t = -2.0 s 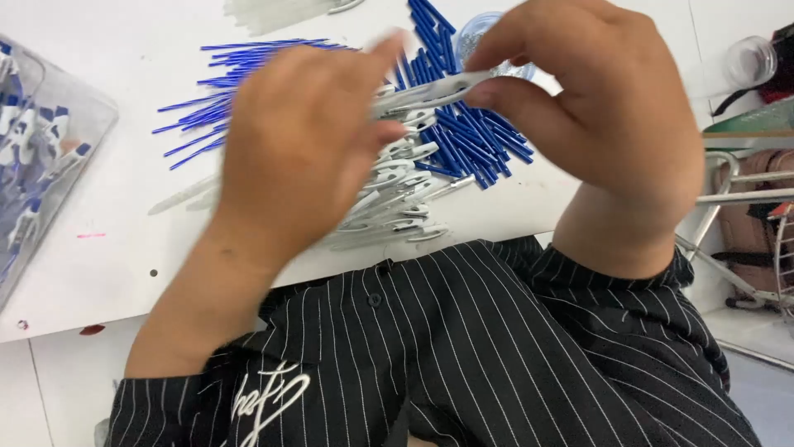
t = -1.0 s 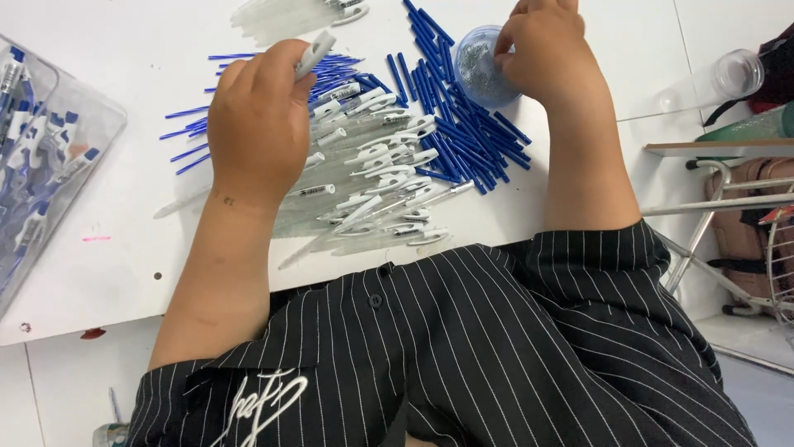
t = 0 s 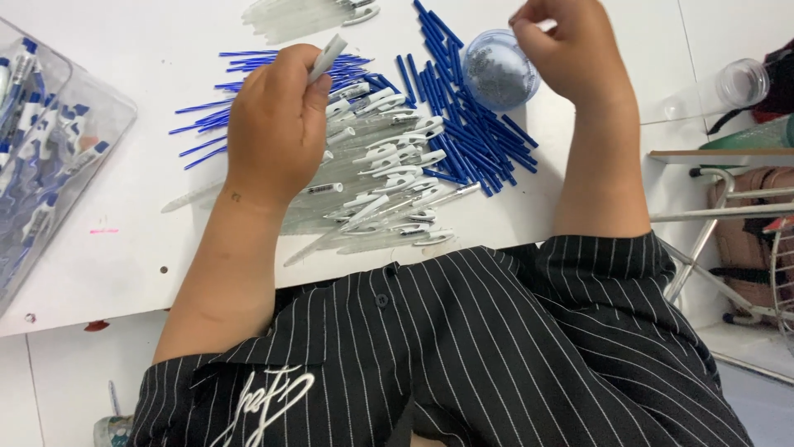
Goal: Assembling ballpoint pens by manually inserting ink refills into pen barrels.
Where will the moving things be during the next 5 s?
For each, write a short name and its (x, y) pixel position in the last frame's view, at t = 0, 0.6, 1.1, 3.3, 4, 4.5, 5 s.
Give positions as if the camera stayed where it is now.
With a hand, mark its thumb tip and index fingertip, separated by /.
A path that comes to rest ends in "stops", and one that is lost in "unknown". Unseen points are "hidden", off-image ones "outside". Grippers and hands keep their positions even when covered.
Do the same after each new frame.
clear pen barrel with white clip: (323, 62) (340, 69) (235, 27) (312, 54) (325, 62) (338, 71) (332, 68)
blue plastic plunger tube: hidden hidden hidden hidden (381, 43) (385, 22) (391, 23)
left hand: (323, 79)/(321, 74) (339, 84)/(346, 69) (247, 39)/(261, 14) (310, 76)/(322, 52) (322, 80)/(328, 65) (337, 89)/(343, 82) (330, 87)/(340, 84)
right hand: (526, 25)/(514, 27) (376, 46)/(372, 48) (314, 16)/(338, 20) (367, 79)/(363, 62) (385, 55)/(397, 64) (394, 20)/(393, 10) (397, 30)/(391, 15)

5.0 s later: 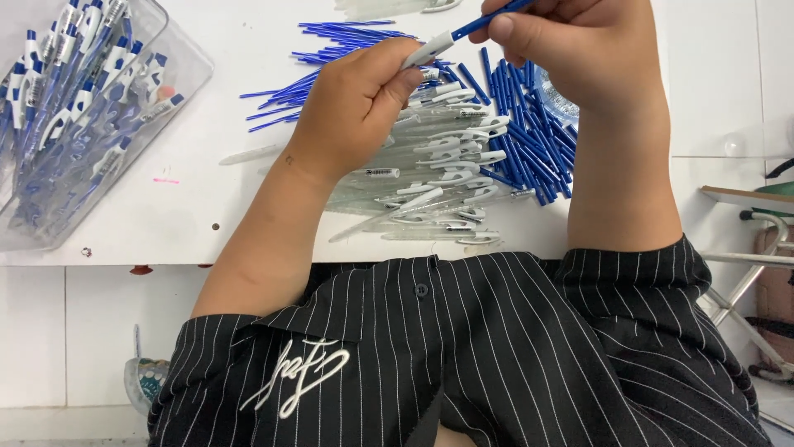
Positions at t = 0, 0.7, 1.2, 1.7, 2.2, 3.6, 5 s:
clear pen barrel with white clip: (422, 55) (423, 66) (424, 69) (350, 44) hidden hidden hidden
blue plastic plunger tube: (489, 17) (465, 33) (459, 33) hidden hidden hidden hidden
clear pen barrel with white clip: hidden hidden hidden hidden hidden (362, 30) (342, 40)
left hand: (417, 73)/(425, 72) (428, 85)/(432, 89) (429, 93)/(441, 83) (368, 54)/(364, 14) (106, 30)/outside (369, 30)/(368, 28) (372, 34)/(348, 19)
right hand: (494, 25)/(491, 9) (484, 6)/(470, 37) (469, 22)/(457, 35) unknown

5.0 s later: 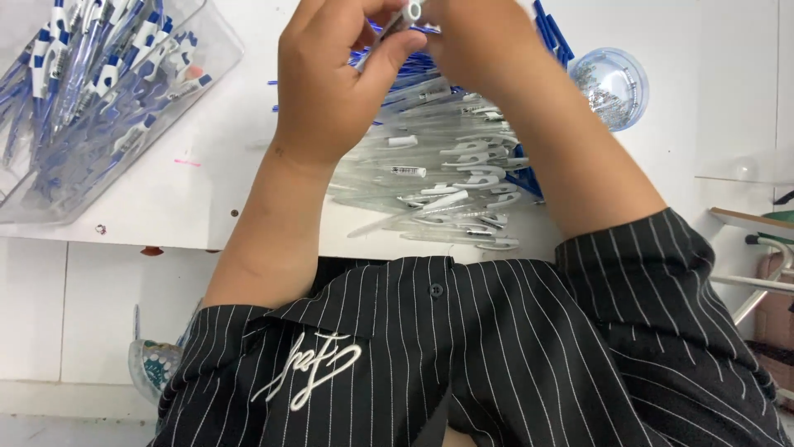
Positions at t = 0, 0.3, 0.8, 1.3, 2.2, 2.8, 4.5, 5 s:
clear pen barrel with white clip: (388, 34) (386, 34) (402, 43) (418, 34) (416, 62) (412, 65) (424, 74) (442, 69)
blue plastic plunger tube: hidden hidden hidden hidden (518, 45) (477, 19) hidden hidden
left hand: (419, 30)/(398, 13) (417, 32)/(398, 13) (434, 43)/(414, 30) (435, 41)/(424, 28) (453, 69)/(436, 43) (456, 71)/(433, 42) (419, 84)/(467, 69) (423, 93)/(469, 87)

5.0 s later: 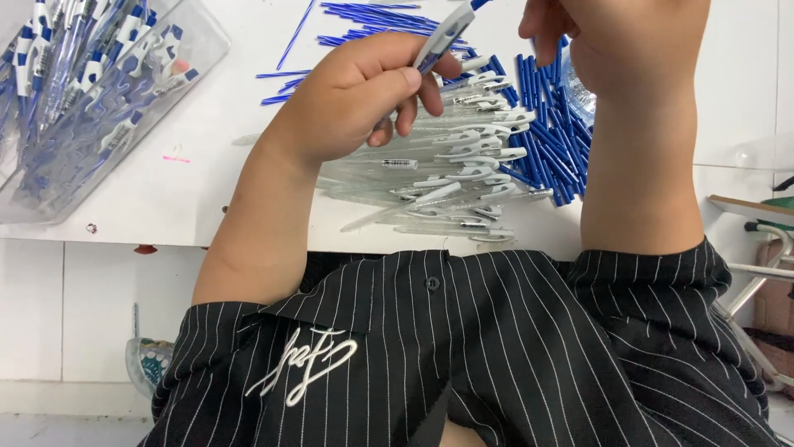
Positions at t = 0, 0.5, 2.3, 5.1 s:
clear pen barrel with white clip: (428, 56) (429, 56) (462, 95) (458, 76)
left hand: (410, 81)/(456, 74) (412, 79)/(457, 71) (459, 105)/(484, 90) (446, 97)/(481, 92)

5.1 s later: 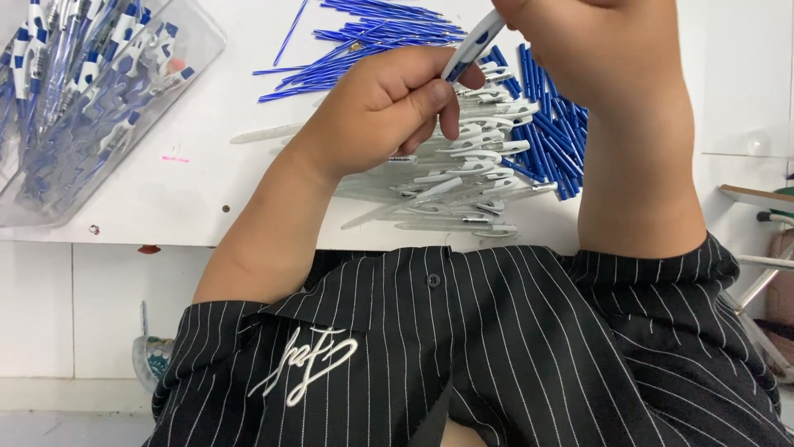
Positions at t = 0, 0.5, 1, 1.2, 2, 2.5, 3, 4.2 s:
clear pen barrel with white clip: hidden hidden hidden hidden hidden (505, 110) (453, 60) (350, 15)
left hand: (444, 87)/(481, 82) (443, 88)/(477, 85) outside/(22, 25) (58, 12)/outside (458, 154)/(463, 142) (514, 113)/(514, 104) (470, 70)/(463, 49) outside

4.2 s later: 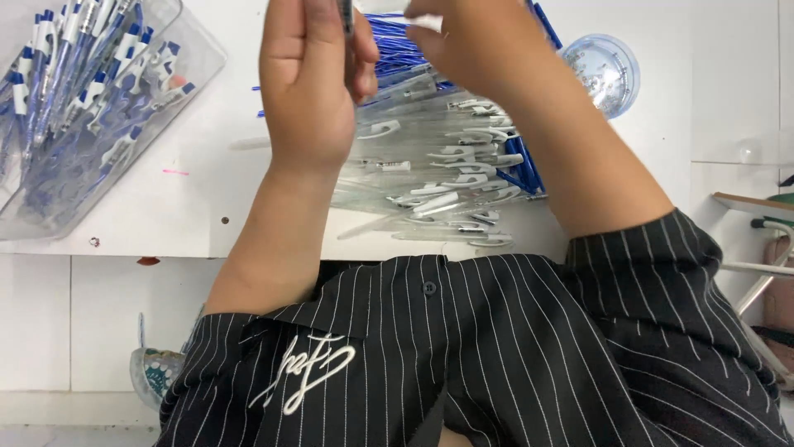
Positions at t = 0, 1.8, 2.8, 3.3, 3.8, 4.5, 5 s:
clear pen barrel with white clip: (347, 31) (419, 68) (428, 64) (446, 64) (447, 66) (452, 68) (460, 71)
blue plastic plunger tube: hidden hidden (503, 45) (499, 34) (492, 18) (502, 14) (504, 13)
left hand: outside/(352, 1) (410, 34)/(431, 40) (421, 50)/(439, 46) (447, 77)/(464, 38) (447, 82)/(465, 42) (449, 91)/(475, 29) (446, 104)/(478, 36)
right hand: (410, 32)/(411, 18) (472, 12)/(475, 52) (496, 18)/(498, 18) unknown

